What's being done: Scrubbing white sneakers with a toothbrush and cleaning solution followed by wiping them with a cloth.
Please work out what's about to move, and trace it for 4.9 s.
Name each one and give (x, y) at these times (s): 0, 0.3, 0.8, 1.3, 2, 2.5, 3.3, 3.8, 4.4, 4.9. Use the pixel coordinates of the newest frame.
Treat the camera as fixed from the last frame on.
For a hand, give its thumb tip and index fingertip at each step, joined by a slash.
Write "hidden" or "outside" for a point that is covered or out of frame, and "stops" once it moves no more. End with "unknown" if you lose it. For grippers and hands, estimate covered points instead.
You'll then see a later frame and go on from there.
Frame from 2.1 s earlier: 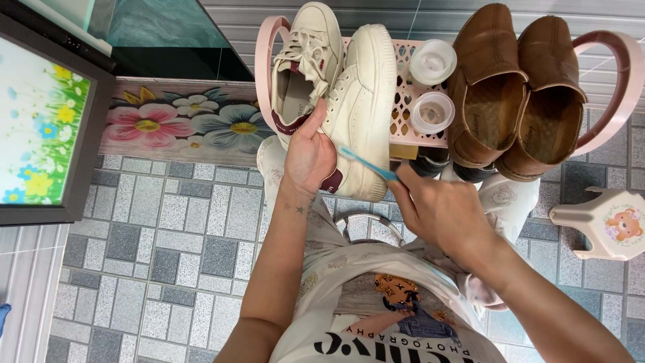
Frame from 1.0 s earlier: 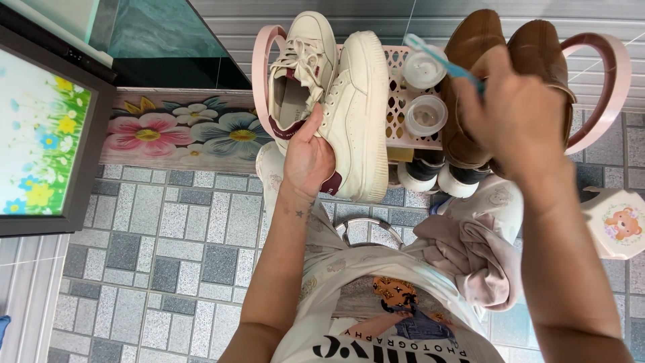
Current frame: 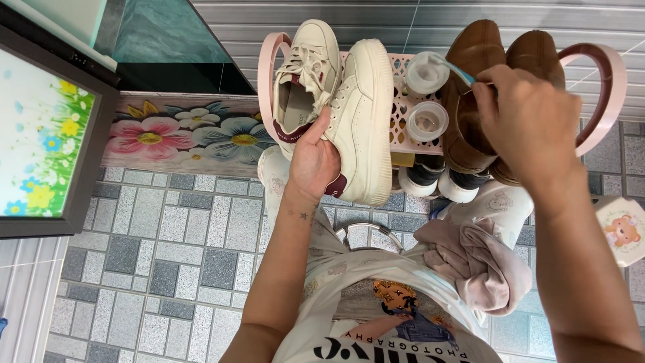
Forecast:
blue toothbrush: (466, 77) (456, 92) (469, 81) (422, 95) (409, 124) (394, 149) (398, 113) (381, 140) (373, 130) (370, 137)
left hand: (325, 109)/(356, 100) (325, 109)/(355, 100) (324, 116)/(349, 105) (324, 117)/(346, 106) (322, 118)/(344, 107) (322, 118)/(343, 106) (319, 115)/(342, 104) (320, 115)/(346, 105) stops
right hand: (472, 85)/(482, 86) (468, 102)/(473, 98) (483, 108)/(480, 101) (439, 121)/(441, 109) (425, 145)/(424, 129) (414, 161)/(414, 147) (417, 126)/(421, 123) (397, 116)/(409, 108) (381, 120)/(391, 108) (378, 118)/(389, 107)

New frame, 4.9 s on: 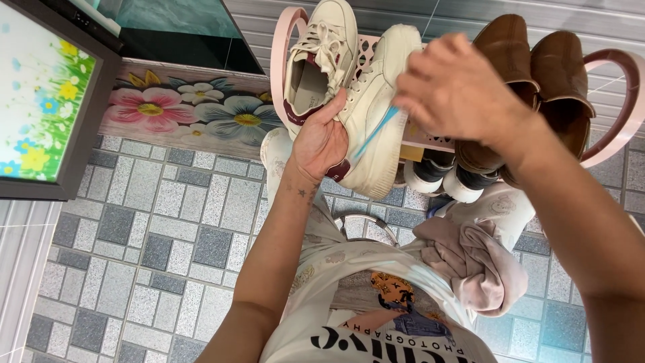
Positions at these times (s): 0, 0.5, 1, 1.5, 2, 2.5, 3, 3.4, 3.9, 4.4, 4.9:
blue toothbrush: (386, 119) (397, 108) (379, 141) (396, 111) (389, 148) (392, 136) (405, 116) (407, 128) (395, 157) (405, 148) (402, 152)
right hand: (397, 100)/(409, 90) (405, 97)/(416, 87) (391, 118)/(401, 107) (399, 107)/(407, 100) (398, 130)/(406, 118) (399, 123)/(406, 114) (411, 110)/(415, 101) (411, 123)/(418, 111) (407, 139)/(414, 128) (409, 144)/(414, 130) (412, 134)/(420, 124)

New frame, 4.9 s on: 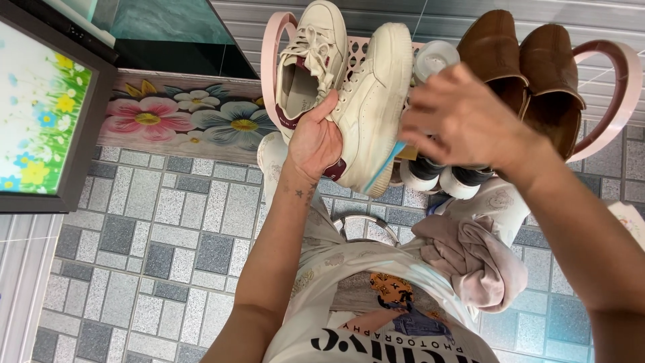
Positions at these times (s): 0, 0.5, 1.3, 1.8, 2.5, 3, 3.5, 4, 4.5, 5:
white sneaker with burgundy heel: (371, 110) (370, 109) (371, 110) (370, 107) (370, 109) (371, 110) (373, 110) (372, 110) (375, 111) (359, 127)
blue toothbrush: (394, 153) (396, 149) (391, 138) (413, 89) (388, 137) (406, 106) (406, 104) (405, 111) (407, 107) (438, 105)
left hand: (329, 90)/(356, 81) (329, 90)/(356, 82) (332, 91)/(359, 85) (331, 90)/(357, 81) (325, 97)/(356, 84) (327, 98)/(359, 84) (329, 96)/(362, 84) (329, 97)/(360, 85) (330, 98)/(360, 87) (319, 119)/(350, 105)
right hand: (403, 135)/(410, 125) (410, 127)/(414, 115) (402, 119)/(405, 105) (424, 89)/(436, 79) (405, 150)/(424, 160) (414, 126)/(432, 138) (415, 124)/(433, 135) (416, 130)/(434, 144) (416, 127)/(435, 142) (428, 146)/(444, 102)

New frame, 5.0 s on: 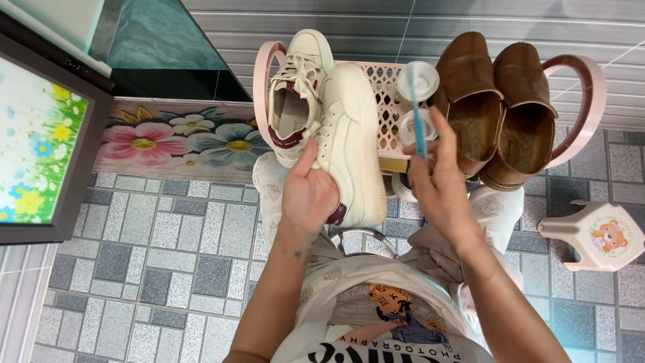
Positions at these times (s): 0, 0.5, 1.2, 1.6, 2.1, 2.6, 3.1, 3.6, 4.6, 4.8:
white sneaker with burgundy heel: (349, 145) (338, 146) (356, 135) (356, 133) (342, 106) (350, 113) (318, 99) (339, 103) (364, 146) (360, 147)
blue toothbrush: (418, 123) (390, 108) (394, 117) (394, 117) (394, 117) (394, 117) (394, 117) hidden hidden hidden
pale pink cloth: (443, 254) (443, 254) (443, 254) (470, 227) (376, 151) (372, 127) (358, 170) (368, 142) (435, 110) (437, 130)
left hand: (309, 139)/(339, 125) (299, 151)/(329, 131) (316, 141)/(343, 120) (328, 145)/(346, 124) (335, 151)/(371, 140) (337, 166)/(376, 159) (290, 139)/(325, 111) (315, 153)/(346, 127) (343, 186)/(366, 156) (344, 178)/(365, 177)
right hand: (414, 160)/(427, 119) (374, 147)/(383, 117) (481, 264)/(505, 245) (492, 236)/(491, 205) (354, 180)/(366, 140) (353, 150)/(378, 89) (333, 209)/(345, 162) (343, 171)/(349, 114) (431, 103)/(432, 79) (461, 102)/(446, 83)

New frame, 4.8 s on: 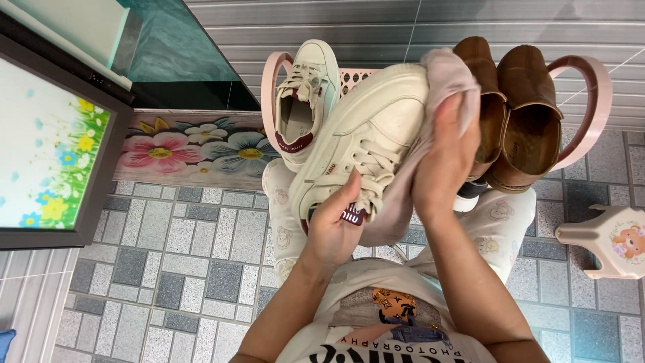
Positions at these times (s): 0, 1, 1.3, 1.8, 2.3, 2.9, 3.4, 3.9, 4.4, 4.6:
white sneaker with burgundy heel: (361, 146) (325, 174) (327, 175) (319, 177) (316, 174) (311, 180) (324, 181) (350, 151) (361, 167) (377, 171)
pale pink cloth: (431, 126) (404, 121) (408, 138) (395, 149) (384, 138) (391, 128) (403, 152) (461, 133) (417, 127) (441, 133)
left hand: (346, 177)/(367, 176) (376, 214)/(380, 195) (376, 213)/(377, 192) (370, 206)/(371, 192) (368, 204)/(367, 193) (366, 207)/(370, 193) (365, 222)/(375, 204) (316, 199)/(326, 165) (385, 235)/(389, 220) (376, 217)/(384, 204)
right hand: (456, 99)/(442, 82) (372, 189)/(372, 127) (423, 132)/(416, 78) (408, 156)/(375, 115) (381, 199)/(351, 165) (376, 171)/(355, 125) (434, 94)/(416, 102) (533, 103)/(479, 72) (447, 99)/(432, 97) (491, 85)/(458, 84)

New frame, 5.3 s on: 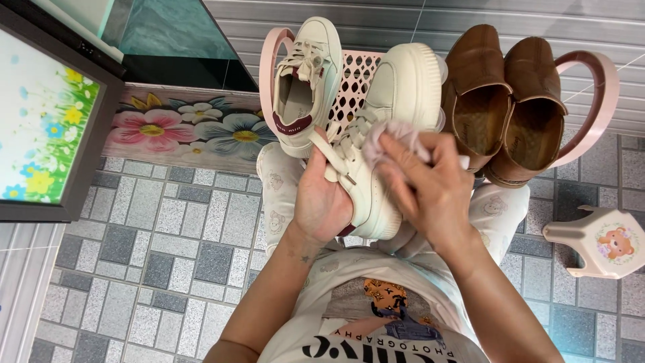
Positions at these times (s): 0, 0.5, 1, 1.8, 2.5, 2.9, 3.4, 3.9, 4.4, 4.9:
white sneaker with burgundy heel: (388, 141) (380, 138) (382, 143) (377, 122) (331, 83) (350, 102) (358, 104) (340, 104) (332, 104) (365, 169)
pale pink cloth: (403, 149) (399, 145) (418, 114) (414, 134) (400, 188) (439, 154) (459, 151) (446, 164) (442, 201) (456, 210)
left hand: (314, 134)/(357, 126) (343, 149)/(365, 140) (335, 138)/(372, 126) (323, 136)/(355, 115) (263, 91)/(288, 58) (368, 138)/(361, 113) (412, 173)/(399, 129) (402, 178)/(376, 135) (368, 176)/(359, 148) (340, 224)/(353, 177)
right hand: (373, 175)/(377, 147) (378, 170)/(384, 138) (397, 133)/(407, 106) (393, 141)/(403, 115) (410, 188)/(420, 152) (456, 162)/(470, 126) (445, 163)/(446, 132) (430, 169)/(432, 142) (432, 192)/(431, 174) (459, 212)/(462, 184)

